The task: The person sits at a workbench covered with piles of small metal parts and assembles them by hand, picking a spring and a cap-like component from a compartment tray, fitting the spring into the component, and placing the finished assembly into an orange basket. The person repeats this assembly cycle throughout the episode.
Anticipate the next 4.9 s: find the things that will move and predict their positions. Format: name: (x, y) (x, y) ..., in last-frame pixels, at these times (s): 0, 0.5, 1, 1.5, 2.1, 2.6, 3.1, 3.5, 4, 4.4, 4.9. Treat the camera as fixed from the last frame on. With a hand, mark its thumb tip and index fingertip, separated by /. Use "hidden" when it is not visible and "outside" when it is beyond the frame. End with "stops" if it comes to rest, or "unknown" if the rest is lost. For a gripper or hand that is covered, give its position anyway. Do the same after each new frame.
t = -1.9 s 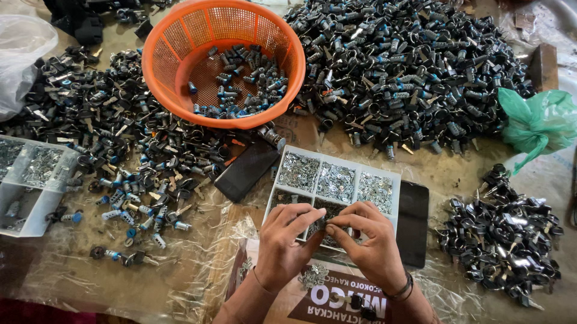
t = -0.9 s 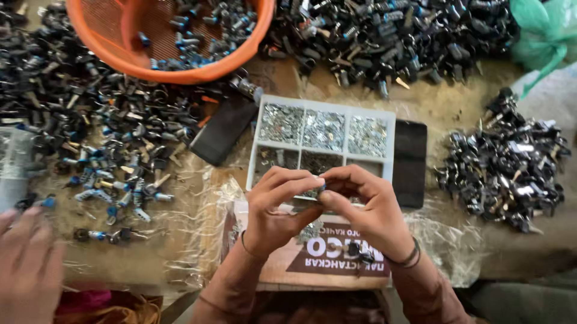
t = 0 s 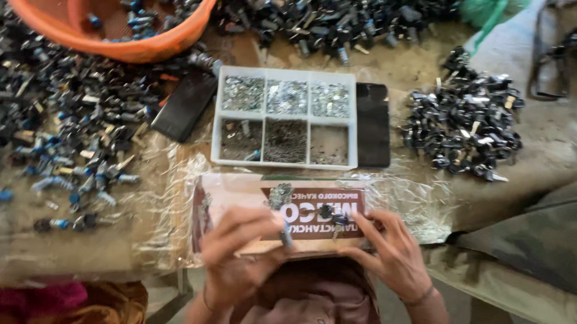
metal lock cylinder with blue cap: (286, 237) (303, 280) (290, 288) (240, 285) (195, 271) (273, 266) (283, 264) (289, 262) (246, 248) (262, 253) (276, 261)
left hand: (293, 248)/(278, 223) (303, 293)/(298, 266) (290, 299)/(286, 273) (247, 300)/(234, 276) (205, 281)/(187, 260) (278, 281)/(268, 255) (287, 277)/(278, 251) (289, 271)/(284, 249) (252, 260)/(239, 237) (266, 266)/(256, 241) (277, 273)/(270, 247)
right hand: (348, 251)/(357, 214) (325, 280)/(332, 275) (299, 284)/(300, 280) (256, 275)/(255, 256) (252, 263)/(241, 250) (305, 255)/(302, 249) (299, 264)/(298, 260) (304, 264)/(303, 250) (262, 239)/(281, 201) (290, 258)/(290, 252) (297, 267)/(298, 250)

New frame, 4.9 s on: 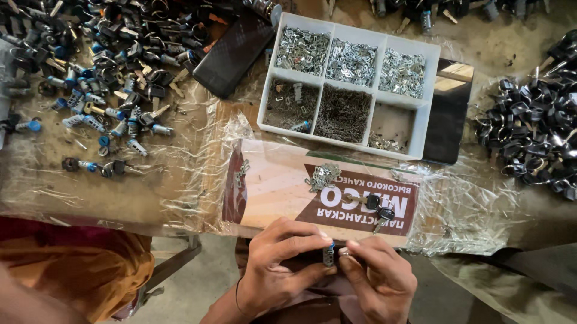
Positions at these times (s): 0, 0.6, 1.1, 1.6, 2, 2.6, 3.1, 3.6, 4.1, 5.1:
metal lock cylinder with blue cap: (329, 255) (330, 257) (330, 259) (311, 254) (313, 256) (332, 266) (350, 270) (347, 259) (362, 257) (376, 273)
left hand: (327, 267)/(326, 239) (329, 271)/(329, 243) (324, 274)/(327, 245) (314, 270)/(308, 242) (317, 271)/(312, 241) (332, 280)/(332, 250) (347, 282)/(349, 256) (349, 275)/(346, 244) (361, 274)/(363, 242) (370, 284)/(377, 257)
right hand: (343, 262)/(350, 245) (348, 260)/(354, 253) (340, 264)/(340, 261) (320, 227)/(336, 196) (336, 251)/(339, 244) (339, 273)/(349, 266) (370, 264)/(375, 250) (407, 218)/(421, 195) (389, 253)/(411, 213) (384, 281)/(398, 276)

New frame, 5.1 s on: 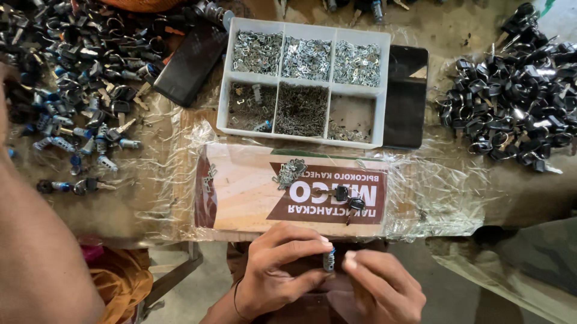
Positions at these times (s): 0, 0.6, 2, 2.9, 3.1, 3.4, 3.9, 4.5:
metal lock cylinder with blue cap: (329, 260) (321, 261) (296, 261) (155, 241) (204, 240) (237, 246) (245, 250) (279, 247)
left hand: (326, 272)/(327, 245) (316, 275)/(318, 248) (301, 275)/(293, 247) (170, 250)/(140, 233) (214, 252)/(191, 229) (242, 259)/(229, 231) (251, 264)/(237, 235) (270, 257)/(271, 235)
right hand: (345, 268)/(354, 261) (329, 276)/(341, 267) (329, 225)/(366, 174) (243, 244)/(232, 232) (268, 244)/(268, 236) (260, 249)/(263, 246) (267, 252)/(265, 250) (307, 243)/(311, 232)

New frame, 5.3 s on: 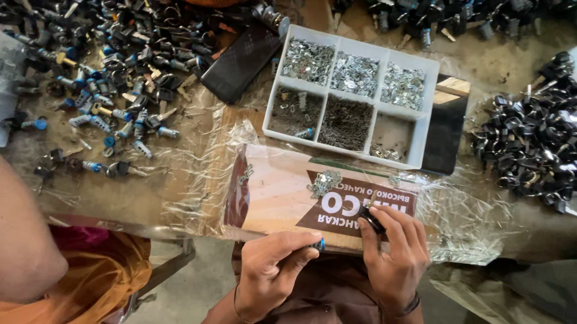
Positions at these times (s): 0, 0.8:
black-headed keys on a ring: (371, 219) (354, 259)
left hand: (315, 249)/(316, 234) (310, 258)/(315, 249)
right hand: (363, 220)/(376, 210) (370, 256)/(361, 243)

